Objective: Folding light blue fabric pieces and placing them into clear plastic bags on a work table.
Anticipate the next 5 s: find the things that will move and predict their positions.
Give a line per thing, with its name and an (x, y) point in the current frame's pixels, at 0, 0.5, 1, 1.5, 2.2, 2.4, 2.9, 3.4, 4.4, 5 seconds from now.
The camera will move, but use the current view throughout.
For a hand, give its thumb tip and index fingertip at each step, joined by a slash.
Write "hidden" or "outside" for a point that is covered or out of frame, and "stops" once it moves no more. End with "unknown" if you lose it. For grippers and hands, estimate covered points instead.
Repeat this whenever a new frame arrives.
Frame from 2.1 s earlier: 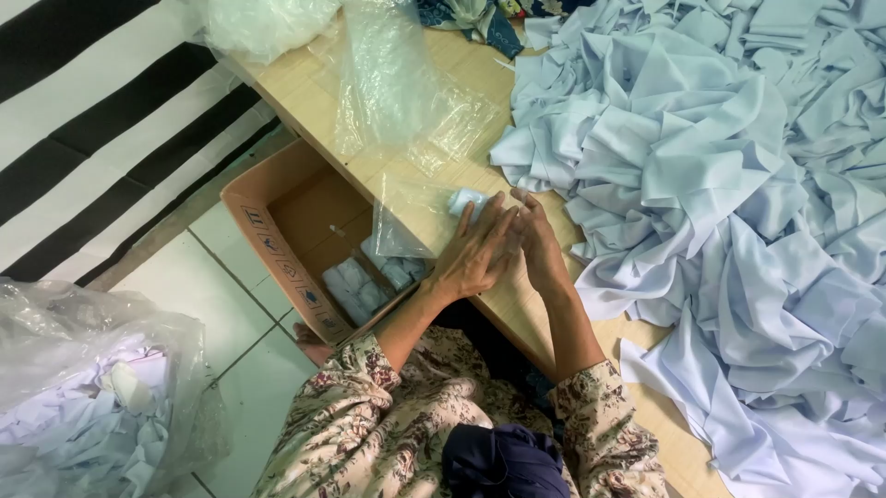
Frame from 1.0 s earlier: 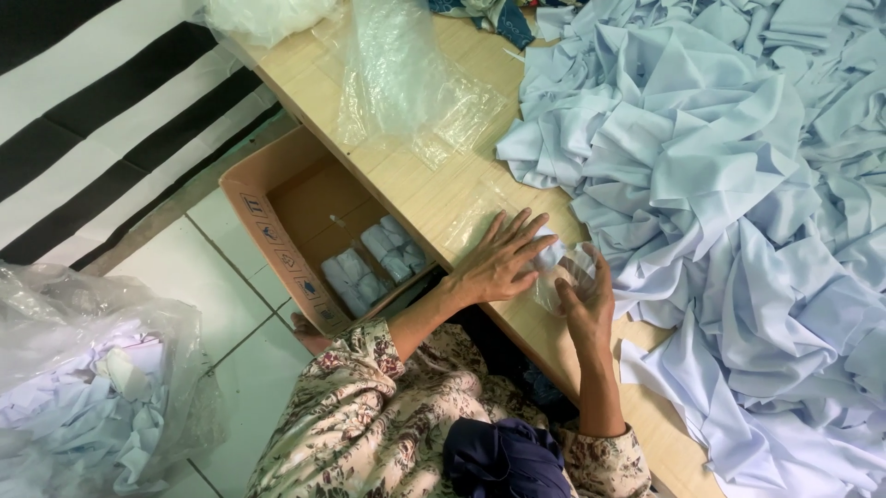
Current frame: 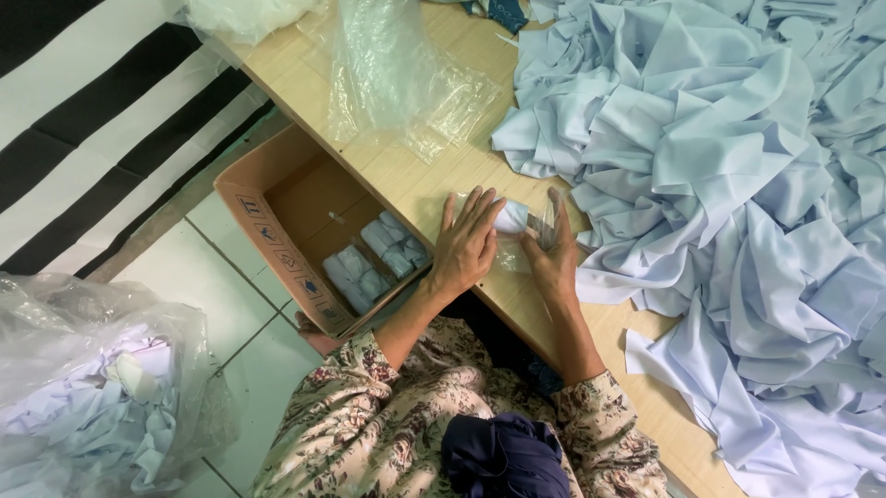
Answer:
clear plastic bag: (505, 231) (508, 229) (496, 222) (490, 214) (530, 234) (517, 224) (522, 217) stops
light blue fabric roll: (508, 217) (503, 214) (489, 211) (480, 201) (488, 204) (486, 190) stops
light blue fabric piece: (640, 270) (640, 270) (640, 270) (640, 270) (640, 270) (640, 270) (640, 270) (704, 343) (637, 388) (647, 413)
left hand: (490, 228)/(504, 198) (502, 225)/(512, 195) (488, 224)/(486, 192) (489, 231)/(502, 200) (493, 241)/(505, 229) (484, 223)/(492, 218) (522, 235)/(541, 243) (622, 340)/(640, 341) (600, 387)/(621, 385) (636, 372)/(627, 338)
right hand: (518, 237)/(553, 190) (514, 237)/(552, 191) (507, 245)/(525, 195) (499, 242)/(520, 182) (581, 271)/(623, 240) (626, 301)/(644, 281) (738, 360)/(798, 360) (662, 380)/(668, 379) (595, 416)/(614, 398) (651, 466)/(643, 457)

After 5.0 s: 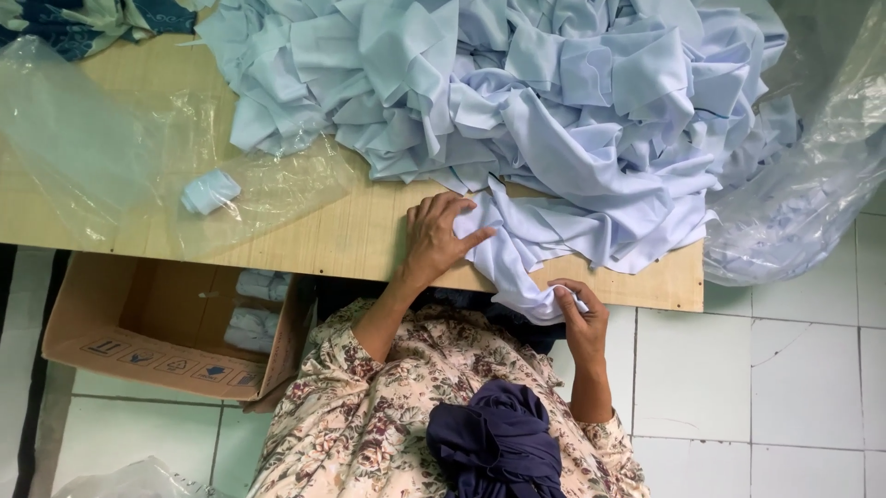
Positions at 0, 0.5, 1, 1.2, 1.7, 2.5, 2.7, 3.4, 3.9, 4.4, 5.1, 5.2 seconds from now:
light blue fabric piece: (509, 263) (515, 269) (501, 264) (505, 264) (511, 263) (492, 245) (492, 244) (492, 245) (489, 249) (496, 247) stops
left hand: (495, 230)/(473, 207) (413, 220)/(414, 230) (380, 221)/(361, 197) (457, 247)/(453, 216) (443, 237)/(433, 233) (372, 227)/(365, 210) (366, 221)/(361, 219) (385, 225)/(369, 217) (394, 223)/(392, 225) (406, 218)/(402, 203) stops
right hand: (559, 289)/(552, 286) (624, 253)/(613, 258) (619, 231)/(627, 226) (558, 249)/(586, 216) (598, 213)/(598, 208) (481, 269)/(494, 259) (487, 266)/(492, 268) (510, 260)/(513, 255) (578, 245)/(591, 222) (590, 233)/(600, 217) (589, 220)/(599, 205) (589, 216)/(597, 202)

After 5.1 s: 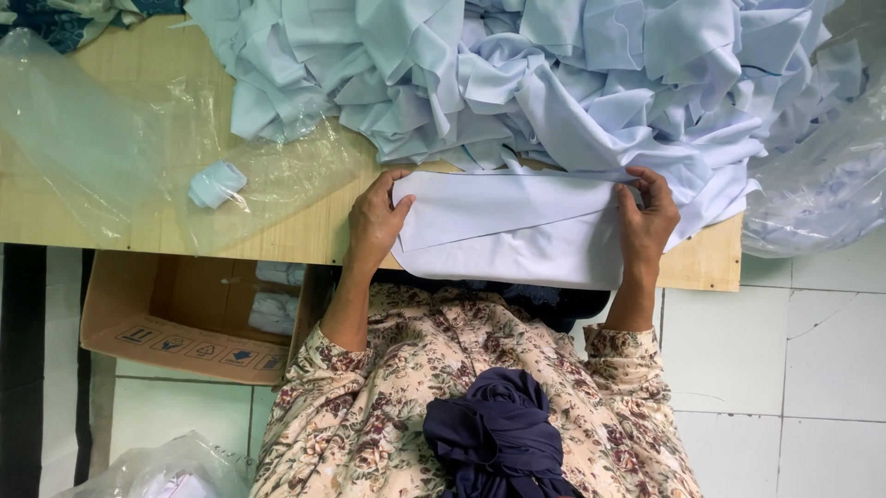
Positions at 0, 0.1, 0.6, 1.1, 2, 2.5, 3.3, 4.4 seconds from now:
light blue fabric piece: (509, 225) (511, 226) (521, 224) (525, 226) (516, 236) (515, 227) (527, 229) (521, 244)
left hand: (410, 201)/(405, 175) (412, 200)/(407, 175) (419, 273)/(428, 268) (432, 270)/(432, 268) (412, 274)/(415, 269) (414, 224)/(410, 208) (481, 206)/(481, 198) (485, 252)/(486, 242)
right hand: (619, 188)/(630, 170) (619, 183)/(629, 167) (618, 271)/(632, 265) (614, 279)/(617, 280) (622, 278)/(622, 278) (622, 206)/(626, 199) (599, 204)/(596, 192) (653, 239)/(646, 233)

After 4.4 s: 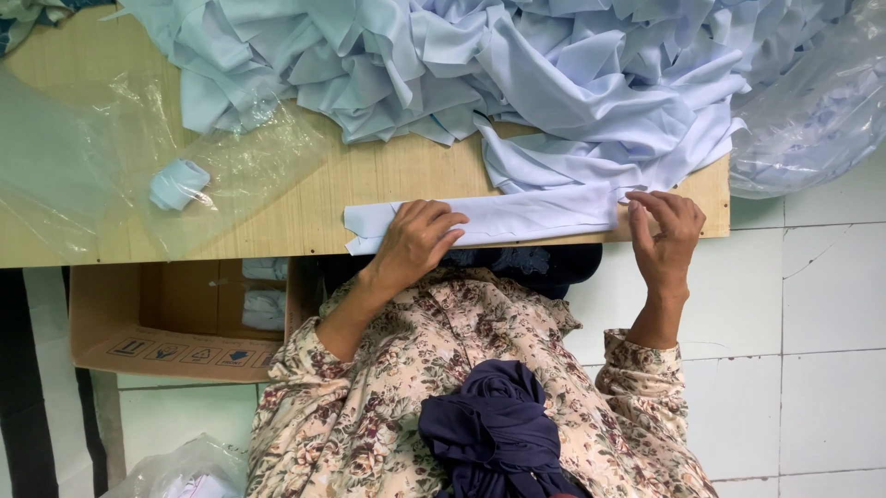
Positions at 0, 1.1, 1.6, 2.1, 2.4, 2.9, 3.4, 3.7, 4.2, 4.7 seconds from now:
light blue fabric piece: (498, 219) (504, 216) (452, 224) (466, 223) (468, 223) (460, 222) (449, 221) (440, 222) (420, 231) (440, 200)
left hand: (461, 230)/(462, 219) (554, 233)/(568, 206) (423, 199)/(443, 187) (440, 214)/(444, 191) (436, 212)/(443, 191) (393, 193)/(394, 178) (469, 262)/(476, 253) (431, 270)/(436, 258) (409, 254)/(409, 243) (420, 191)/(414, 168)
right hand: (634, 202)/(628, 195) (612, 212)/(637, 197) (446, 234)/(450, 213) (506, 201)/(496, 181) (504, 191)/(506, 166) (503, 191)/(501, 175) (467, 206)/(463, 191) (446, 212)/(442, 193) (425, 218)/(427, 205) (450, 189)/(455, 160)

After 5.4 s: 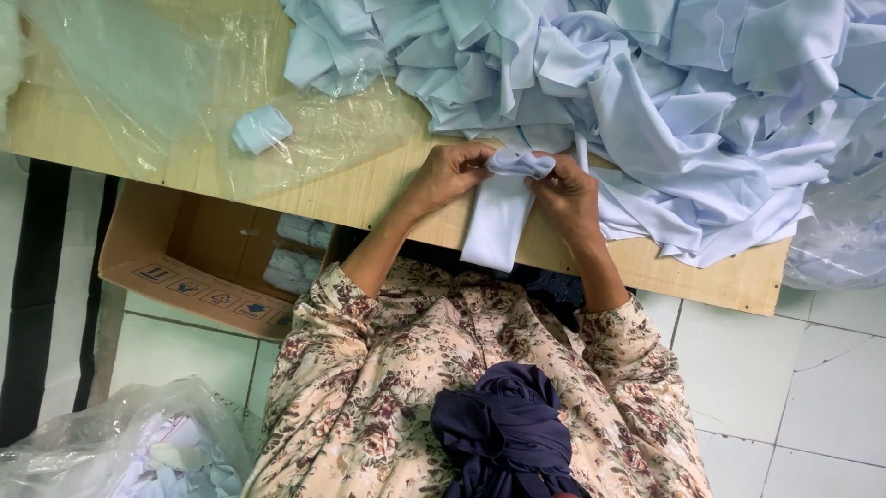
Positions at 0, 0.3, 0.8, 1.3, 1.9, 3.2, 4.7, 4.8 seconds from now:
light blue fabric piece: (503, 208) (497, 218) (497, 221) stops
left hand: (490, 174)/(502, 162) (482, 177)/(492, 188) (490, 197)/(486, 190) (488, 211)/(501, 167) (477, 200)/(481, 202) (474, 209)/(479, 209) (488, 238)/(483, 233) (486, 235)/(484, 231)
right hand: (526, 186)/(530, 167) (534, 187)/(510, 186) (528, 219)/(513, 212) (514, 210)/(518, 176) (525, 206)/(513, 205) (527, 213)/(521, 211) (511, 240)/(512, 231) (509, 239)/(511, 230)

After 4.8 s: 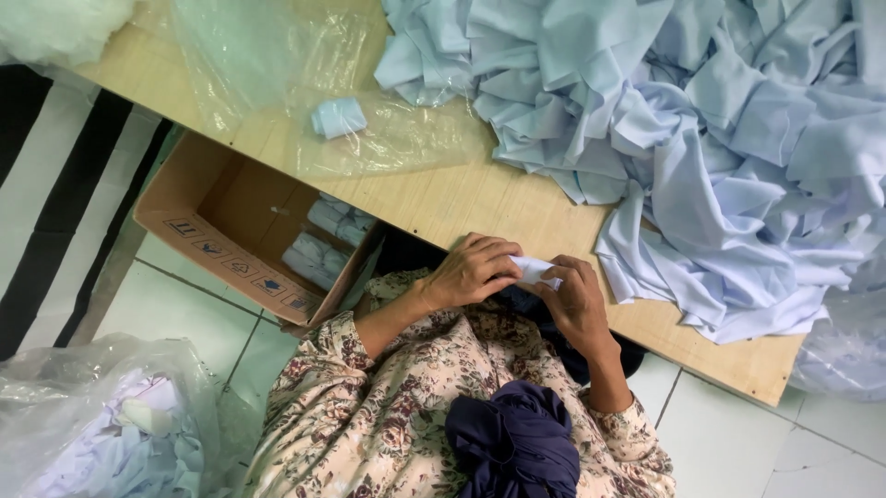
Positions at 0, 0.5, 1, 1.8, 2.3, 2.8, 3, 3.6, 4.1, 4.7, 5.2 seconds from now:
clear plastic bag: (385, 134) (374, 137) (410, 170) (398, 183) (391, 180) (387, 182) (381, 179) (371, 166) (392, 163) (396, 155) (396, 155)
light blue fabric roll: (338, 118) (338, 118) (375, 146) (351, 137) stops
light blue fabric piece: (534, 271) (517, 247) (525, 218) (438, 199) (407, 201) (389, 196) (381, 187) (328, 157) (332, 155) (355, 153) (355, 153)
left hand: (516, 276)/(515, 272) (470, 151)/(460, 143) (474, 216)/(472, 213) (485, 232)/(486, 225) (410, 192)/(383, 153) (412, 192)/(385, 152) (412, 193)/(386, 152) (401, 189)/(385, 151) (414, 183)/(379, 145) (512, 147)/(516, 119) (548, 64)/(553, 53)
right hand: (538, 284)/(544, 276) (531, 260)/(540, 246) (543, 233)/(560, 215) (468, 208)/(475, 188) (427, 212)/(451, 188) (418, 212)/(418, 181) (414, 200)/(415, 169) (400, 187)/(395, 169) (474, 188)/(476, 141) (678, 104)/(707, 61) (722, 94)/(717, 85)

